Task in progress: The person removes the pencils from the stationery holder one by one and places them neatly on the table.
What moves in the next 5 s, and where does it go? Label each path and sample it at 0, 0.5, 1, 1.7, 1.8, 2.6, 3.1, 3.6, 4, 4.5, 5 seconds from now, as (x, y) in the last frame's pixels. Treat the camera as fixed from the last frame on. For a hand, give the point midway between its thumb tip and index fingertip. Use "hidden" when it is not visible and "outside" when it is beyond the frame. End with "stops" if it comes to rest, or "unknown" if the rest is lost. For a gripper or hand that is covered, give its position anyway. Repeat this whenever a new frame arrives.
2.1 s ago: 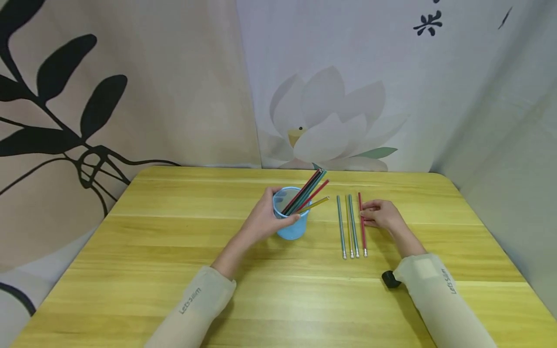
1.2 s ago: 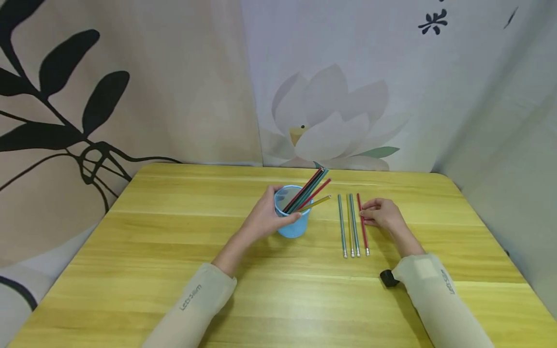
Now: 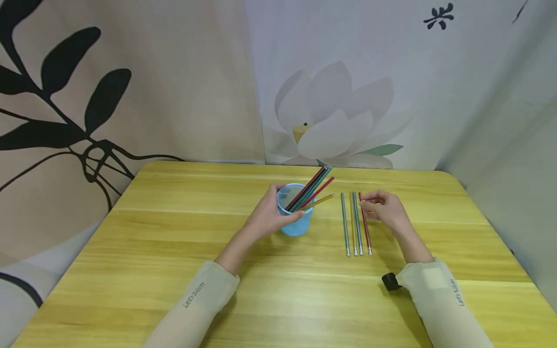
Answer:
yellow pencil: (316, 203) (316, 203) (316, 203) (316, 203) (316, 203) (316, 202) (314, 202) (316, 197) (320, 192) (328, 184) (344, 175)
right hand: (356, 201) (350, 198) (343, 196) (328, 198) (326, 199) (312, 203) (310, 201) (317, 193) (323, 188) (333, 179) (349, 171)

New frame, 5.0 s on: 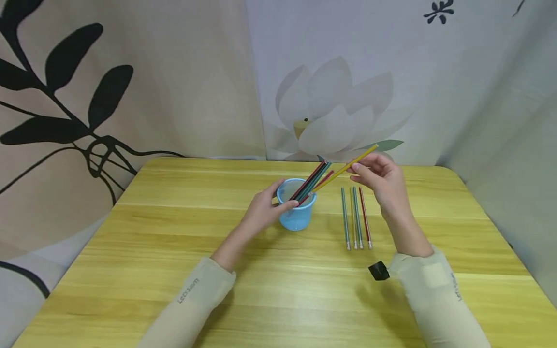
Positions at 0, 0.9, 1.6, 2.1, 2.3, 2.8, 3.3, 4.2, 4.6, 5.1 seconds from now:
yellow pencil: (345, 169) (366, 168) (386, 174) (391, 184) (393, 189) (389, 198) (383, 203) (379, 211) (377, 213) (375, 216)
right hand: (350, 165) (374, 161) (388, 163) (392, 169) (392, 173) (387, 179) (381, 184) (371, 192) (370, 197) (368, 199)

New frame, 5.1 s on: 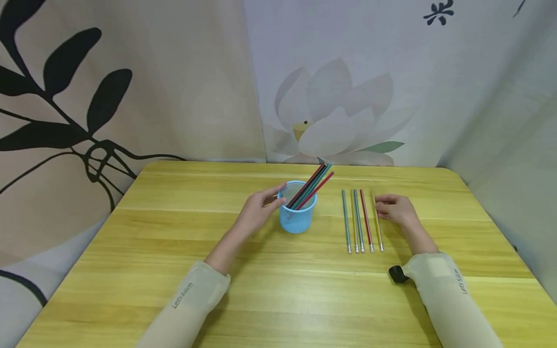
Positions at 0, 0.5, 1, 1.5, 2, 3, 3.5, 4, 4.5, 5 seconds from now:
right hand: (370, 202) (367, 203) (367, 204) (370, 196) (363, 191) (334, 189) (322, 189) (317, 190) stops

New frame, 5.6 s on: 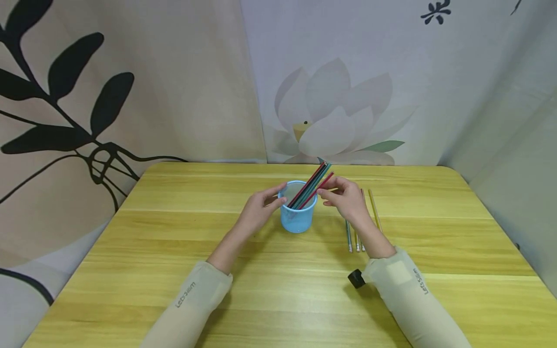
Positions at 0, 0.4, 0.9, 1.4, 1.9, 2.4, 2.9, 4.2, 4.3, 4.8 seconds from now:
red pencil: (317, 190) (317, 189) (320, 188) (324, 186) (328, 182) (331, 180) (338, 176) (375, 172) (378, 172) (389, 175)
right hand: (314, 190) (315, 188) (319, 185) (324, 181) (329, 176) (335, 173) (342, 169) (374, 157) (376, 158) (386, 161)

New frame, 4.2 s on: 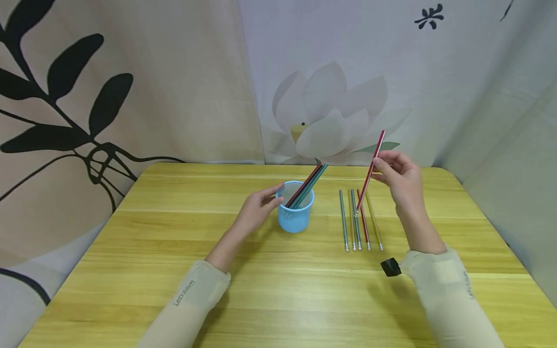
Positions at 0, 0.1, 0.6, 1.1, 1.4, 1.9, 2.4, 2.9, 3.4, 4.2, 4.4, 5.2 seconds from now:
red pencil: (371, 172) (374, 171) (385, 174) (387, 181) (388, 185) (388, 191) (389, 196) (385, 203) (383, 209) (384, 215) (383, 215) (375, 210)
right hand: (370, 157) (373, 158) (382, 161) (385, 168) (385, 172) (385, 178) (383, 184) (381, 190) (376, 197) stops

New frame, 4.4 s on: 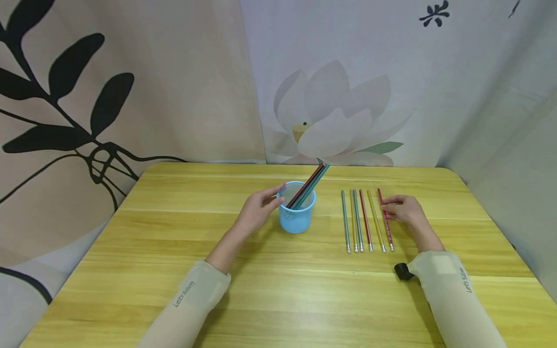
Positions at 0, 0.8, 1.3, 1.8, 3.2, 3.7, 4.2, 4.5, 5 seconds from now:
light blue pencil: (313, 186) (313, 186) (313, 186) (313, 186) (313, 186) (316, 183) (324, 178) (333, 173) (346, 167)
right hand: (377, 204) (377, 202) (371, 195) (353, 191) (309, 187) (313, 182) (324, 173) (332, 168) (347, 162)

